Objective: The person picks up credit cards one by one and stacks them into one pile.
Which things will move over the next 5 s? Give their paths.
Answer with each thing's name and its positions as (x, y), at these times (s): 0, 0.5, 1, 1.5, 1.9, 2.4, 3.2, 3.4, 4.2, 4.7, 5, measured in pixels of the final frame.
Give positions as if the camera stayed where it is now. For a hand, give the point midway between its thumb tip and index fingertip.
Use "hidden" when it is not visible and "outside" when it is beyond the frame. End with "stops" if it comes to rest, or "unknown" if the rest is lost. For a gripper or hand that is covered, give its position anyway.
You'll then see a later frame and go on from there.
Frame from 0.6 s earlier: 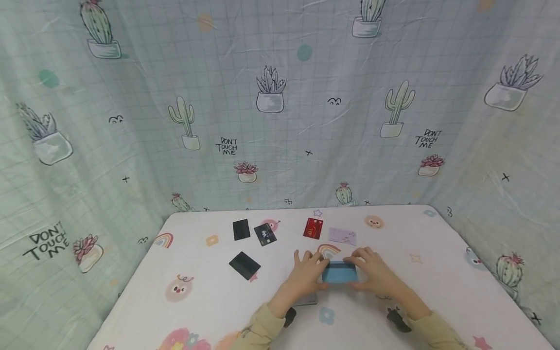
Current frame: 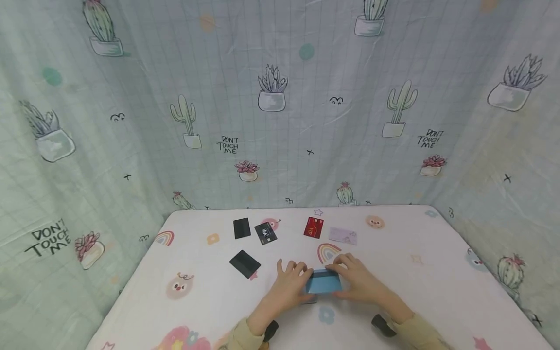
blue card with dark stripe: (324, 282) (311, 285) (306, 288) (301, 292) stops
left hand: (312, 285) (301, 288) (295, 290) (289, 294) (285, 296) stops
right hand: (327, 283) (317, 285) (312, 288) (307, 292) (303, 295) (304, 296) (305, 295) (305, 295) (306, 295) (306, 295) (307, 289)

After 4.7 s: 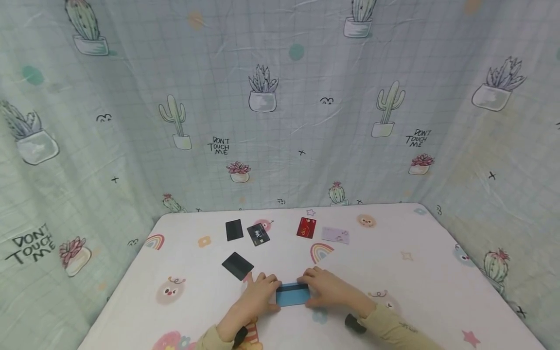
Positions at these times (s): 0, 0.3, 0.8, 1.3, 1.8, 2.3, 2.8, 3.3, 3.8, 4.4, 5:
left hand: (279, 297) (277, 297) (267, 290) (251, 286) (236, 284) (229, 277) (228, 268) (226, 264) (228, 265) stops
right hand: (300, 295) (300, 289) (296, 276) (285, 278) (274, 278) (263, 282) (252, 279) (245, 274) (243, 272) stops

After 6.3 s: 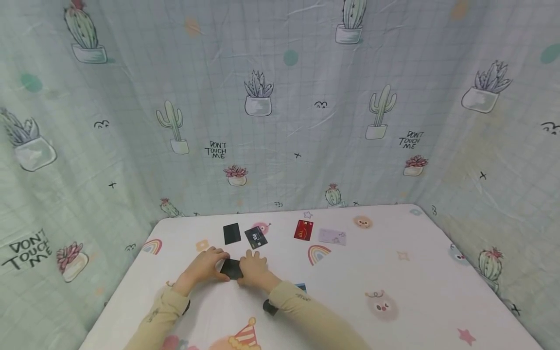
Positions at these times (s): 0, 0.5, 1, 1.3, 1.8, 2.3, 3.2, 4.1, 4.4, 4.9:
plain black card: (233, 269) (235, 269) (241, 269) (246, 269) (253, 270) (261, 274) (279, 278) (293, 284) (293, 287) (290, 292)
left hand: (227, 271) (231, 270) (236, 272) (241, 271) (246, 272) (254, 276) (267, 282) (283, 288) (283, 290) (279, 295)
right hand: (240, 274) (242, 274) (247, 272) (251, 272) (258, 272) (268, 277) (285, 279) (301, 283) (301, 286) (297, 292)

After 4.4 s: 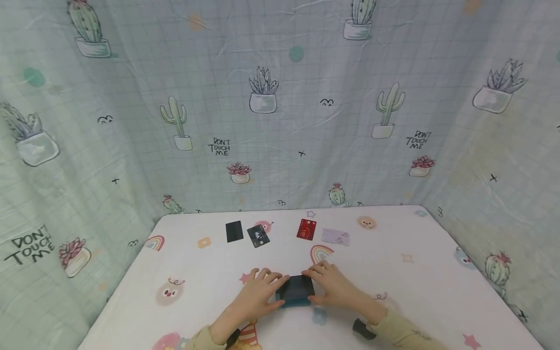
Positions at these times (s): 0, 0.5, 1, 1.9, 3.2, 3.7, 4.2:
right hand: (303, 287) (299, 293) (299, 296) (301, 295) (301, 296) (306, 287) (325, 272)

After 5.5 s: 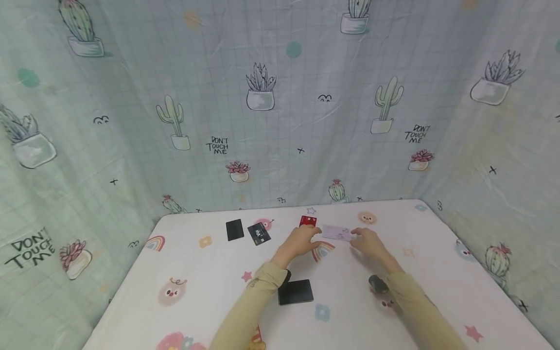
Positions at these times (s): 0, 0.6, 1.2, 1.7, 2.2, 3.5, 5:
lilac patterned card: (336, 232) (337, 232) (336, 233) (335, 237) (334, 240) (333, 244) (332, 248)
right hand: (350, 238) (346, 237) (344, 237) (341, 243) (339, 242) (338, 247) (337, 250)

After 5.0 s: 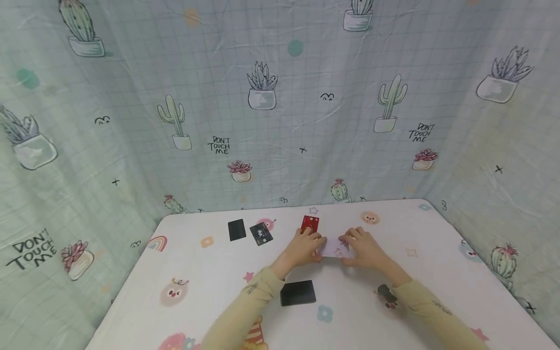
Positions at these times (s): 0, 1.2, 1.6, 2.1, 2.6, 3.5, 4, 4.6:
lilac patterned card: (335, 249) (312, 263) (303, 271) (298, 283) (298, 286) (298, 292) stops
left hand: (323, 250) (300, 265) (292, 273) (286, 287) (286, 292) stops
right hand: (339, 251) (317, 265) (308, 274) (302, 284) (302, 287) (304, 294) stops

